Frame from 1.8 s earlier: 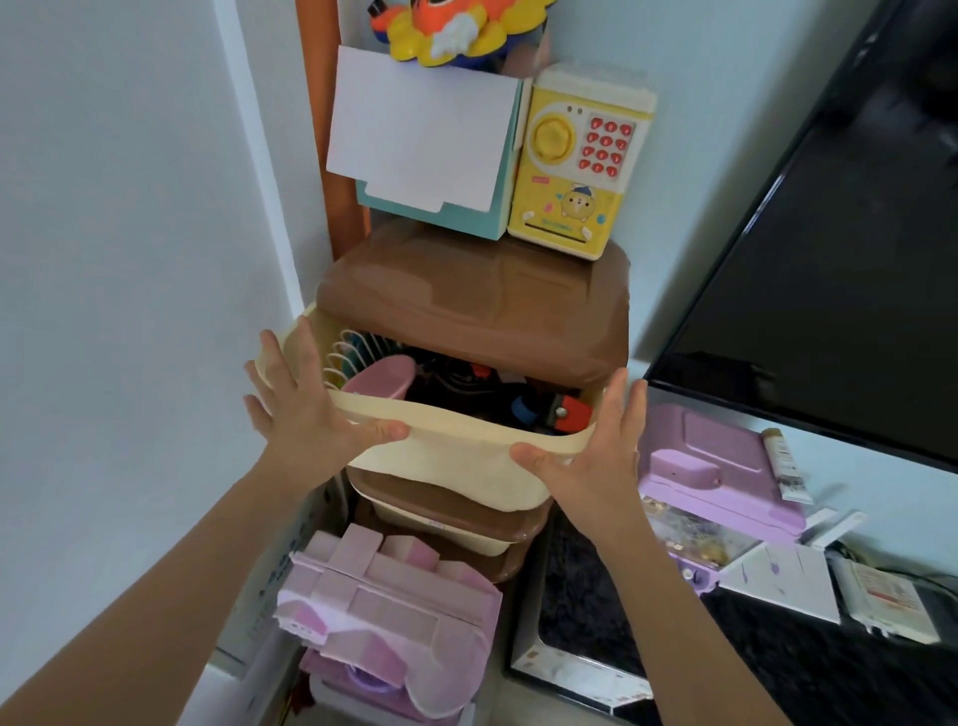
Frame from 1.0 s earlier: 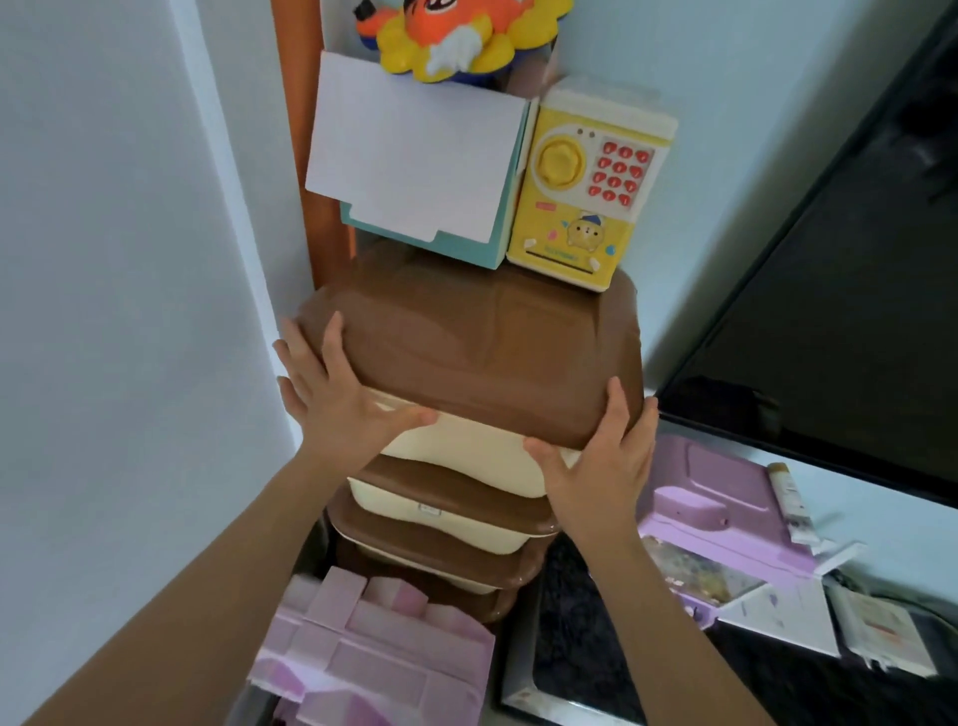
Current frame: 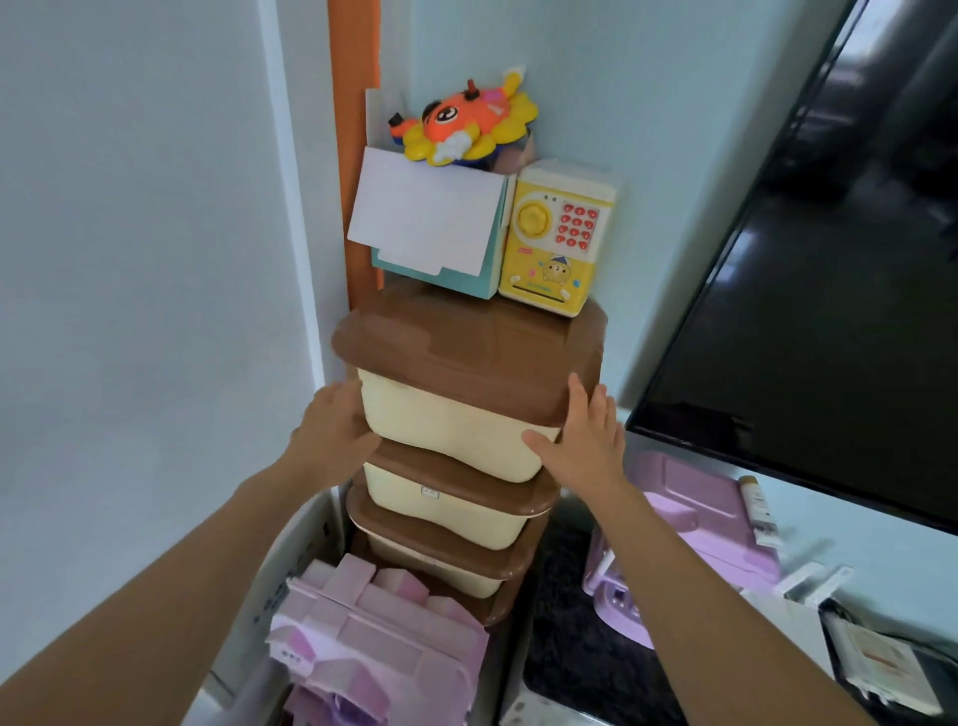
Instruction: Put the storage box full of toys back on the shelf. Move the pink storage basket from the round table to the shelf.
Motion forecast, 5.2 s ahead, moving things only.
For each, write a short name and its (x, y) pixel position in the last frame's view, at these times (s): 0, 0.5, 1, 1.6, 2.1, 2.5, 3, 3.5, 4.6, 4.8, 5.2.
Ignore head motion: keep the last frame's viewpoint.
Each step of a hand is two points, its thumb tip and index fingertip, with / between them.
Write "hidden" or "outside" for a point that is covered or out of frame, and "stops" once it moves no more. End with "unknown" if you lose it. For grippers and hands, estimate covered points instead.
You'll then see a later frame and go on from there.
pink basket of plush toys: hidden hidden hidden hidden hidden hidden hidden hidden outside outside (431, 637)
left hand: (387, 427)/(369, 392) (392, 514)/(359, 463) outside unknown
right hand: (524, 427)/(576, 371) (539, 488)/(552, 428) outside unknown

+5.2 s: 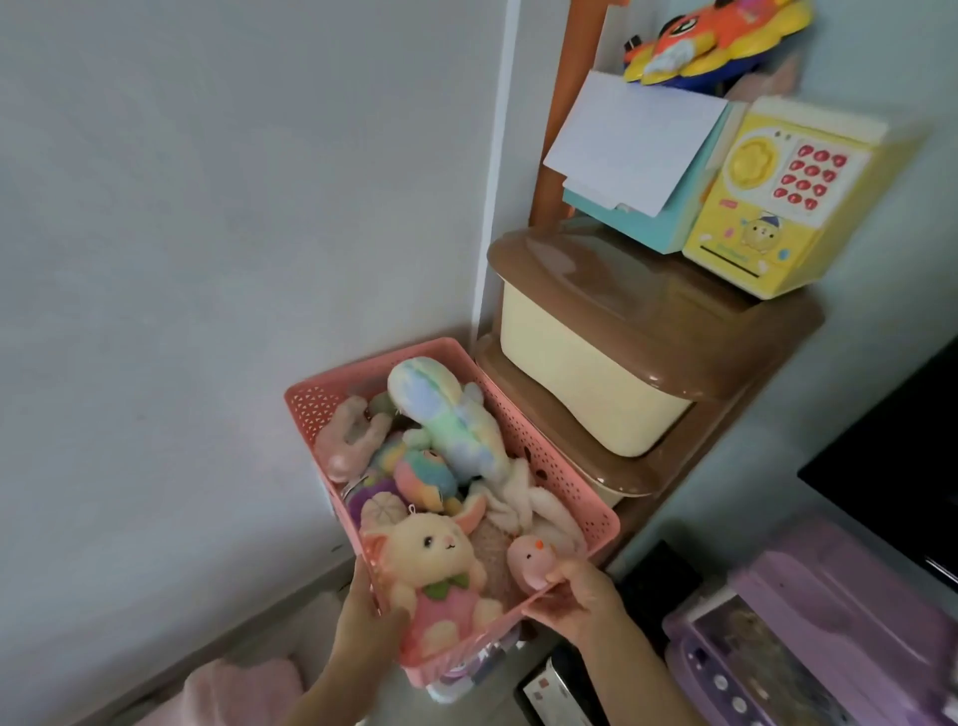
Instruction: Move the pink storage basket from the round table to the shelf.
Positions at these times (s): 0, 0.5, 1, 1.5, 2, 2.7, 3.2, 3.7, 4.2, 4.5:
pink basket of plush toys: (446, 501) (450, 489) (454, 484) (444, 477) (434, 499) (450, 487) (417, 506) (396, 517) (282, 623) (250, 715)
pink toy castle: hidden hidden hidden hidden hidden hidden hidden hidden (439, 510) (429, 531)
left hand: (416, 608)/(401, 534) (396, 564)/(373, 505) (407, 521)/(399, 503) (377, 542)/(376, 504) (361, 543)/(352, 533) (416, 554)/(397, 502) (346, 545)/(339, 538) (328, 611)/(323, 579) outside/(172, 706) outside
right hand: (554, 596)/(547, 565) (534, 563)/(531, 561) (594, 506)/(586, 511) (584, 494)/(577, 507) (599, 548)/(582, 552) (593, 546)/(597, 525) (573, 518)/(595, 519) (559, 546)/(556, 522) (460, 537)/(459, 567) (432, 551)/(455, 536)

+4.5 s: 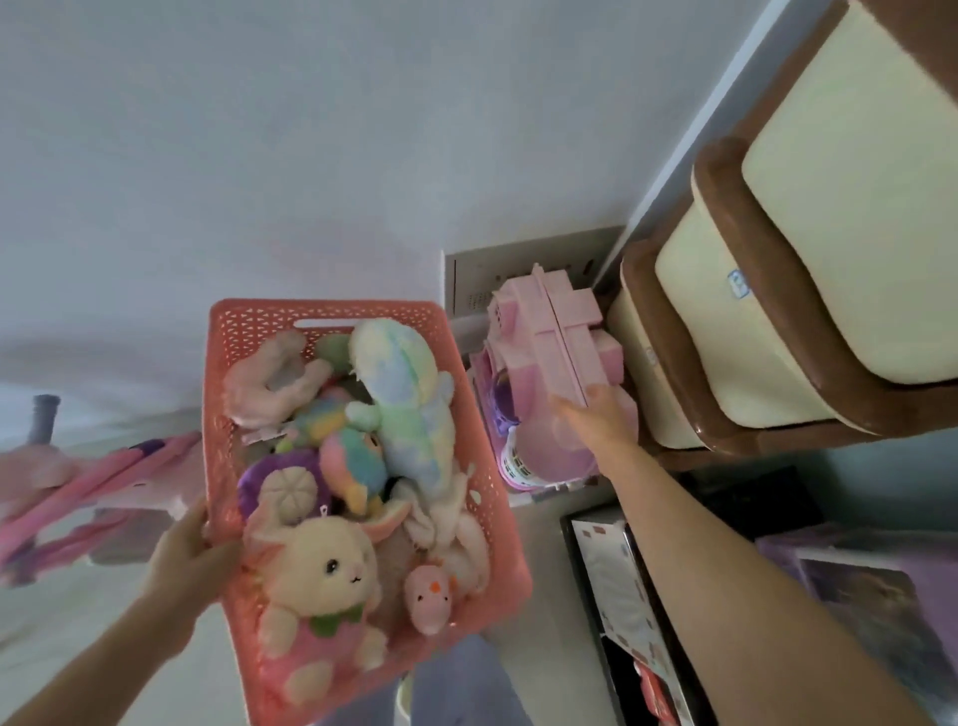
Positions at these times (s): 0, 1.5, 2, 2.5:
pink basket of plush toys: (356, 486) (363, 455) (463, 376) (602, 326)
pink toy castle: (557, 374) (538, 366) hidden hidden
left hand: (255, 544)/(258, 507) (254, 524)/(266, 492) (329, 426)/(343, 393) (487, 352)/(502, 320)
right hand: (555, 396)/(580, 388) (510, 375)/(535, 363) (664, 456)/(655, 444) (775, 428)/(771, 418)

